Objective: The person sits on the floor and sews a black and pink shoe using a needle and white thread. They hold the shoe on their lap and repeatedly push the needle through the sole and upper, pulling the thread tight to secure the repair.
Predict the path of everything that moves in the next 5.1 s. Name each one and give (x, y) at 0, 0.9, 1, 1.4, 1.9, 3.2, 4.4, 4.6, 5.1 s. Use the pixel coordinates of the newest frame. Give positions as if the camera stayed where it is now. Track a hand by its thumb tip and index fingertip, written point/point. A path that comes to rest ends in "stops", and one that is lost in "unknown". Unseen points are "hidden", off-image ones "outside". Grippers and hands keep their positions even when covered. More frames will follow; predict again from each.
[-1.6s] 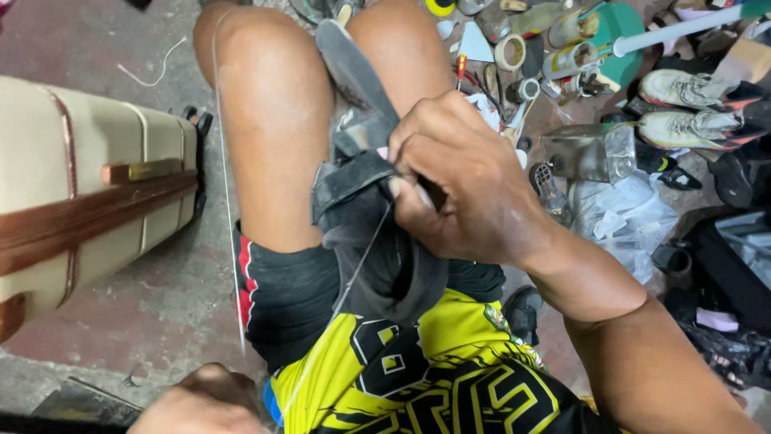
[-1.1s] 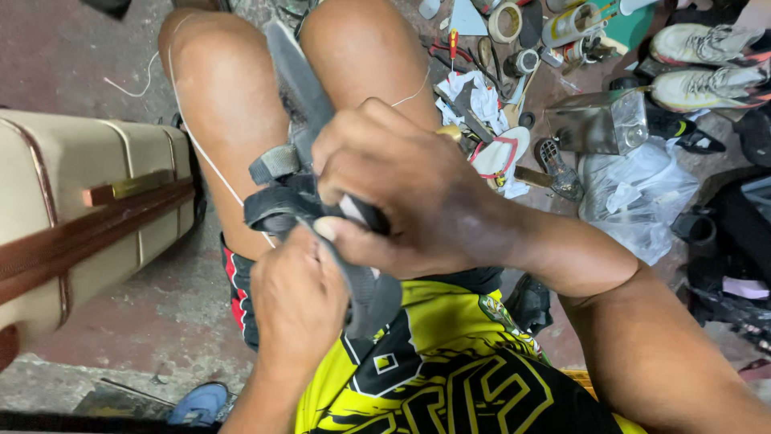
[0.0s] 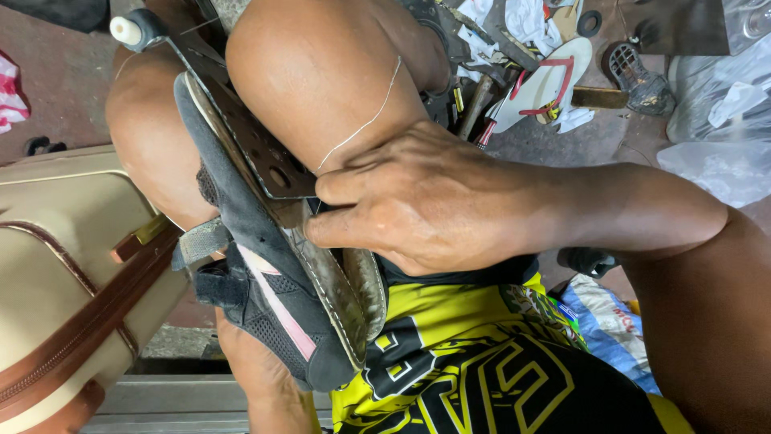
black and pink shoe: (271, 247) (279, 245) (275, 247) (278, 241) (277, 249) (305, 272) (250, 233) (225, 221) (282, 264)
sewing awl with wooden handle: hidden hidden hidden hidden hidden (368, 240) (391, 248) (345, 280) (440, 127)
white thread: (367, 121) (370, 126) (365, 126) (363, 123) (361, 123) (309, 245) (362, 148) (345, 156) (323, 196)
left hand: (249, 279)/(246, 254) (275, 281)/(262, 260) (273, 282)/(259, 259) (273, 282)/(258, 257) (285, 278)/(270, 256) (294, 242)/(280, 239) (335, 292)/(291, 208) (351, 300)/(274, 202) (369, 309)/(235, 208)
right hand: (362, 247)/(327, 237) (338, 261)/(338, 227) (321, 264)/(358, 219) (321, 254)/(369, 213) (330, 252)/(332, 224) (341, 274)/(347, 253) (360, 286)/(365, 273) (313, 289)/(315, 259) (440, 55)/(433, 61)

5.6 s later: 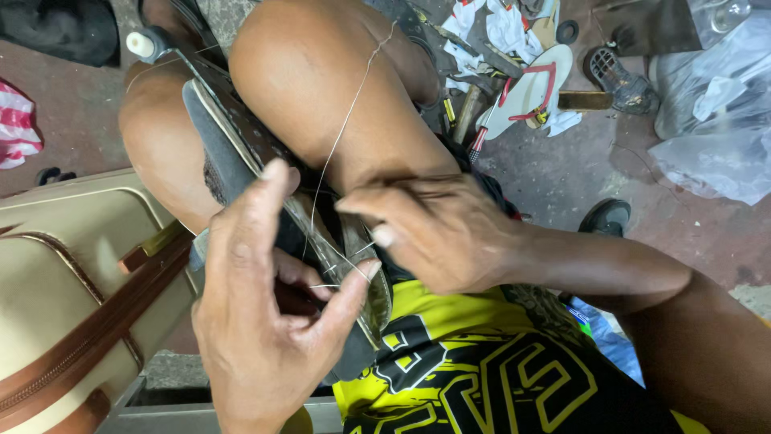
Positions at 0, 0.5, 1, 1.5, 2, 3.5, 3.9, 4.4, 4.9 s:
black and pink shoe: (295, 241) (300, 243) (304, 228) (298, 232) (286, 237) (287, 238) (271, 241) stops
sewing awl with wooden handle: (412, 143) (373, 188) (368, 193) (408, 196) (366, 199) (419, 78) (402, 213) hidden hidden
white thread: (319, 187) (332, 209) (363, 188) (344, 205) (330, 211) (347, 165) (362, 138) stops
left hand: (366, 272)/(272, 182) (268, 285)/(240, 245) (244, 312)/(245, 334) (327, 288)/(311, 268) (286, 282)/(302, 284) (380, 333)/(338, 291) (308, 354)/(265, 275) (285, 363)/(282, 272) (284, 364)/(287, 277)
right hand: (383, 228)/(360, 195) (369, 237)/(348, 159) (335, 257)/(319, 157) (393, 255)/(348, 141) (343, 222)/(356, 207) (425, 99)/(395, 100) (363, 216)/(323, 200) (355, 229)/(306, 215) (354, 234)/(304, 218)

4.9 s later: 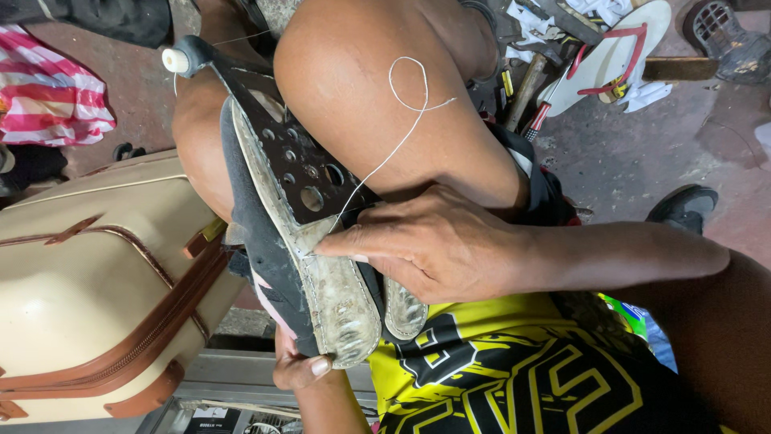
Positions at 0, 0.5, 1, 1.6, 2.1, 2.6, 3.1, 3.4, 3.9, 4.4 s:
black and pink shoe: (299, 247) (297, 249) (307, 243) (312, 240) (312, 237) (319, 260) (346, 243) (349, 242) (337, 249) (325, 249)
sewing awl with wooden handle: hidden hidden hidden hidden hidden (370, 214) (408, 187) (413, 195) (382, 209) (381, 192)
white thread: (379, 166) (379, 166) (379, 166) (379, 166) (379, 166) (270, 343) (243, 339) (311, 310) (230, 261) (352, 224)
left hand: (315, 363)/(317, 279) (319, 367)/(316, 282) (351, 368)/(314, 297) (375, 343)/(341, 295) (373, 336)/(343, 283) (270, 351)/(297, 349) (244, 338)/(197, 337) (327, 301)/(308, 302) (351, 301)/(364, 306) (315, 280)/(320, 265)
right hand: (373, 257)/(321, 246) (379, 264)/(320, 244) (385, 262)/(325, 239) (359, 245)/(327, 236) (362, 236)/(324, 215) (367, 224)/(348, 220) (393, 203)/(378, 196) (388, 203)/(378, 196) (361, 229)/(342, 220) (352, 231)/(343, 227)

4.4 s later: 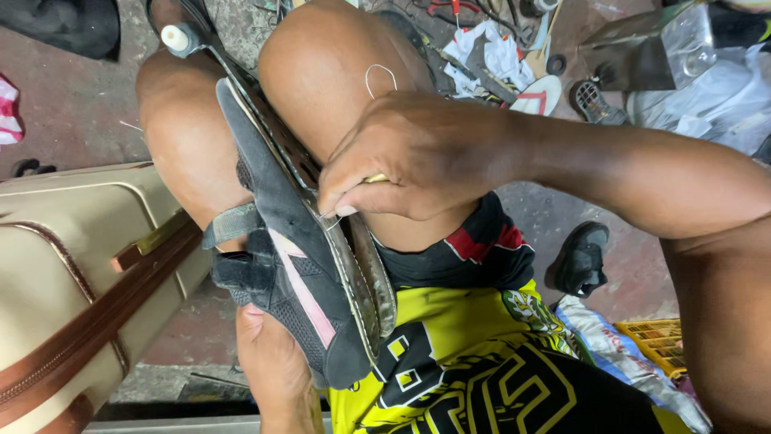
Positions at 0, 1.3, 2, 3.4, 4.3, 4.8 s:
black and pink shoe: (301, 247) (295, 257) (290, 259) (318, 248) (328, 240) (318, 235)
sewing awl with wooden handle: (376, 178) hidden hidden hidden (427, 238) (415, 233)
white thread: (331, 223) (381, 86) (385, 92) (367, 187) (437, 141) (359, 201)
left hand: (279, 289)/(285, 274) (276, 282)/(286, 261) (279, 285)/(287, 268) (244, 332)/(221, 315) (310, 295)/(281, 238) (392, 306)/(266, 212)
right hand: (348, 211)/(334, 213) (332, 227)/(337, 210) (353, 230)/(329, 214) (386, 235)/(424, 202) (398, 274)/(396, 263) (418, 120)/(417, 104)

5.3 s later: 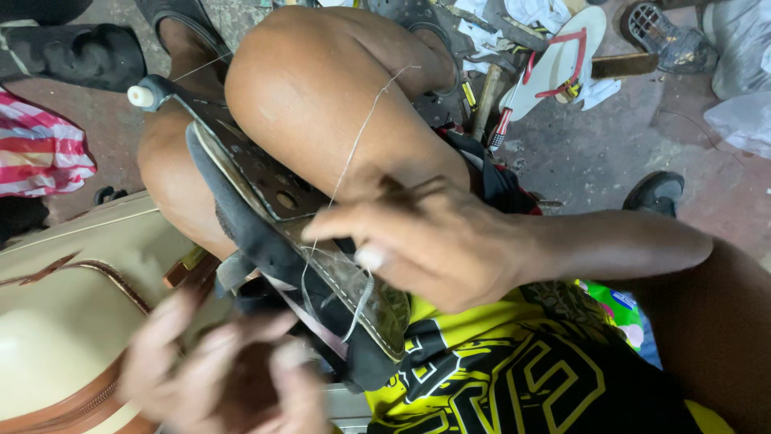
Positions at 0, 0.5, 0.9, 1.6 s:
sewing awl with wooden handle: (385, 229) (373, 225) (358, 225) (347, 221)
left hand: (309, 323)/(203, 289) (271, 329)/(280, 342) (287, 329)/(284, 343) (314, 301)/(323, 298)
right hand: (372, 262)/(320, 223) (339, 306)/(302, 205) (324, 304)/(284, 182) (342, 289)/(320, 212)

